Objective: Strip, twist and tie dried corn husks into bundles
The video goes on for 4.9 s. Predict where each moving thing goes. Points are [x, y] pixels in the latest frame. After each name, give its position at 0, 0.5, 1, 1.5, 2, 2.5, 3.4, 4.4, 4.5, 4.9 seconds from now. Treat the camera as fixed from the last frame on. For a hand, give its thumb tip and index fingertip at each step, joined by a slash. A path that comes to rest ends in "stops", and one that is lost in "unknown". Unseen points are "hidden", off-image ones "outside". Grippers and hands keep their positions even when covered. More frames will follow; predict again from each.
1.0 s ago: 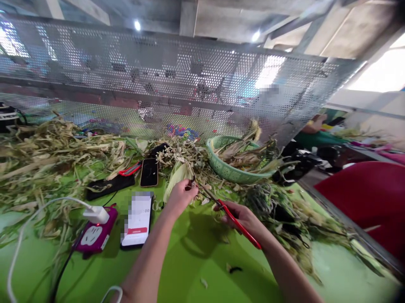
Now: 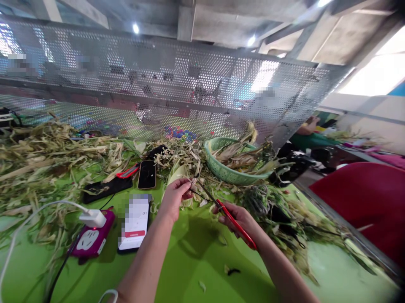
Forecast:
red and yellow handled scissors: [223, 210] [225, 208] [239, 202] [239, 198] [246, 199] [235, 200] [238, 199] [229, 205] [228, 205] [226, 209]
small twisted corn husk bundle: [192, 184] [192, 186] [205, 196] [216, 204] [222, 207] [220, 207] [222, 209] [195, 186] [194, 185] [197, 188]
left hand: [192, 183]/[191, 182] [193, 185]/[192, 185] [203, 195]/[205, 192] [212, 206]/[218, 205] [219, 210]/[221, 210] [217, 208]/[217, 209] [220, 206]/[219, 209] [196, 184]/[195, 188] [194, 183]/[194, 187] [199, 186]/[198, 189]
right hand: [216, 216]/[214, 214] [218, 215]/[215, 209] [228, 206]/[225, 194] [224, 204]/[228, 191] [229, 204]/[231, 192] [221, 207]/[224, 195] [224, 207]/[227, 192] [220, 212]/[219, 202] [219, 216]/[218, 203] [218, 215]/[216, 207]

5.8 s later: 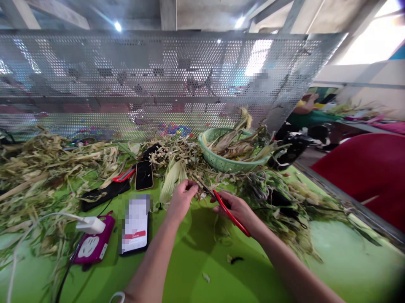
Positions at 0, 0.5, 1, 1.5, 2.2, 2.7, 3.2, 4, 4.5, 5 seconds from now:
red and yellow handled scissors: [219, 200] [225, 198] [235, 197] [245, 197] stops
small twisted corn husk bundle: [197, 186] [182, 178] [200, 185] [203, 186] [203, 187] [204, 188] [205, 187] [208, 187] [206, 186] [204, 186]
left hand: [198, 185]/[199, 187] [182, 175]/[181, 178] [197, 183]/[196, 183] [200, 185]/[199, 186] [202, 186]/[202, 189] [202, 185]/[201, 188] [205, 188]/[204, 189] [208, 189]/[209, 187] [208, 188]/[207, 189] [207, 189]/[206, 190]
right hand: [212, 208]/[212, 203] [228, 203]/[221, 192] [218, 189]/[213, 189] [204, 184]/[204, 183] [209, 187]/[208, 184] stops

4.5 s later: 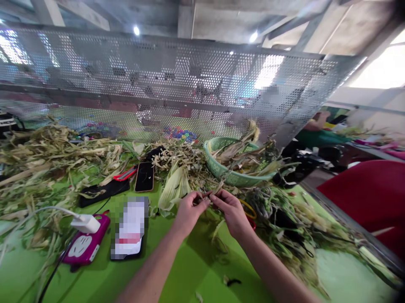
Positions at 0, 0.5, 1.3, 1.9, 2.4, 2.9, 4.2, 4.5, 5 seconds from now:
small twisted corn husk bundle: [208, 196] [206, 196] [208, 196] [207, 196] [207, 197] [199, 195] stops
left hand: [210, 199]/[209, 199] [209, 199]/[208, 201] [208, 200]/[207, 198] [209, 202]/[208, 199] [209, 200]/[207, 201] [196, 189]/[194, 190] [203, 198]/[201, 197] stops
right hand: [212, 195]/[209, 195] [211, 196]/[209, 195] [213, 193]/[211, 194] [212, 194]/[213, 198] [211, 195]/[210, 198] [212, 194]/[211, 192] [207, 197]/[206, 200] [205, 197]/[203, 200] [203, 197]/[205, 203]

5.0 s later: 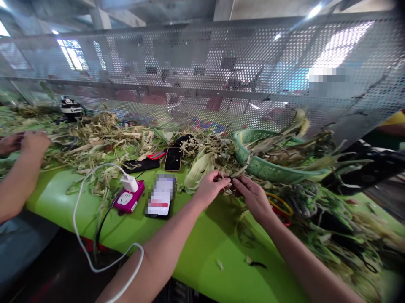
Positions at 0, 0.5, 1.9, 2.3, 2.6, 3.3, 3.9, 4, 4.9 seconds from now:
small twisted corn husk bundle: [230, 179] [231, 180] [237, 186] [236, 185] [238, 183] stops
left hand: [231, 180]/[229, 180] [231, 179]/[228, 179] [238, 186]/[235, 187] [237, 186]/[233, 190] [238, 185]/[236, 187] [240, 187]/[239, 188] stops
right hand: [233, 180]/[233, 187] [236, 179]/[235, 187] [241, 181]/[237, 185] [242, 180]/[244, 187] [245, 179]/[244, 185] [244, 178]/[243, 183] [243, 178]/[241, 181] [243, 178]/[242, 181] [242, 180]/[244, 186]

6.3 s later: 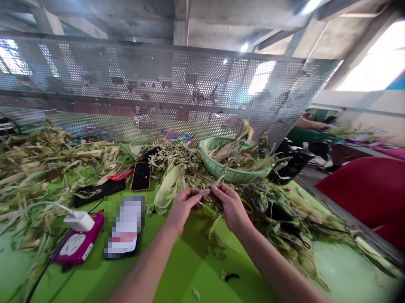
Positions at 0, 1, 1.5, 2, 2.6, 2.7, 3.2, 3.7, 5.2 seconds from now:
right hand: [213, 185]/[213, 192] [213, 186]/[213, 191] [213, 185]/[213, 191] [209, 188]/[209, 193] [205, 192]/[204, 191] [205, 192]/[204, 191] [208, 188]/[207, 194] [209, 188]/[208, 196] [208, 188]/[209, 197]

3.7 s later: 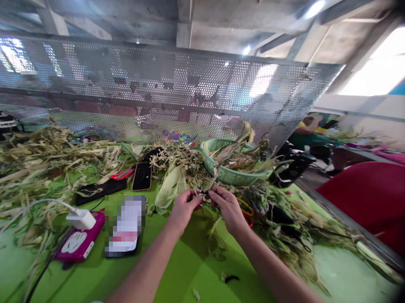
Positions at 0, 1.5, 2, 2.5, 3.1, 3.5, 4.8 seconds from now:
small twisted corn husk bundle: [205, 194] [203, 195] [197, 191] [197, 193] [195, 190] [194, 189] [179, 185]
left hand: [203, 195]/[202, 196] [202, 195]/[202, 193] [196, 186]/[193, 182] [196, 188]/[199, 187] [199, 190]/[198, 189] [198, 190]/[198, 187] [187, 184]/[183, 182]
right hand: [210, 189]/[209, 197] [209, 190]/[210, 198] [204, 196]/[202, 196] [200, 198]/[200, 202] [201, 197]/[201, 202] [203, 196]/[204, 201] [200, 204]/[200, 201]

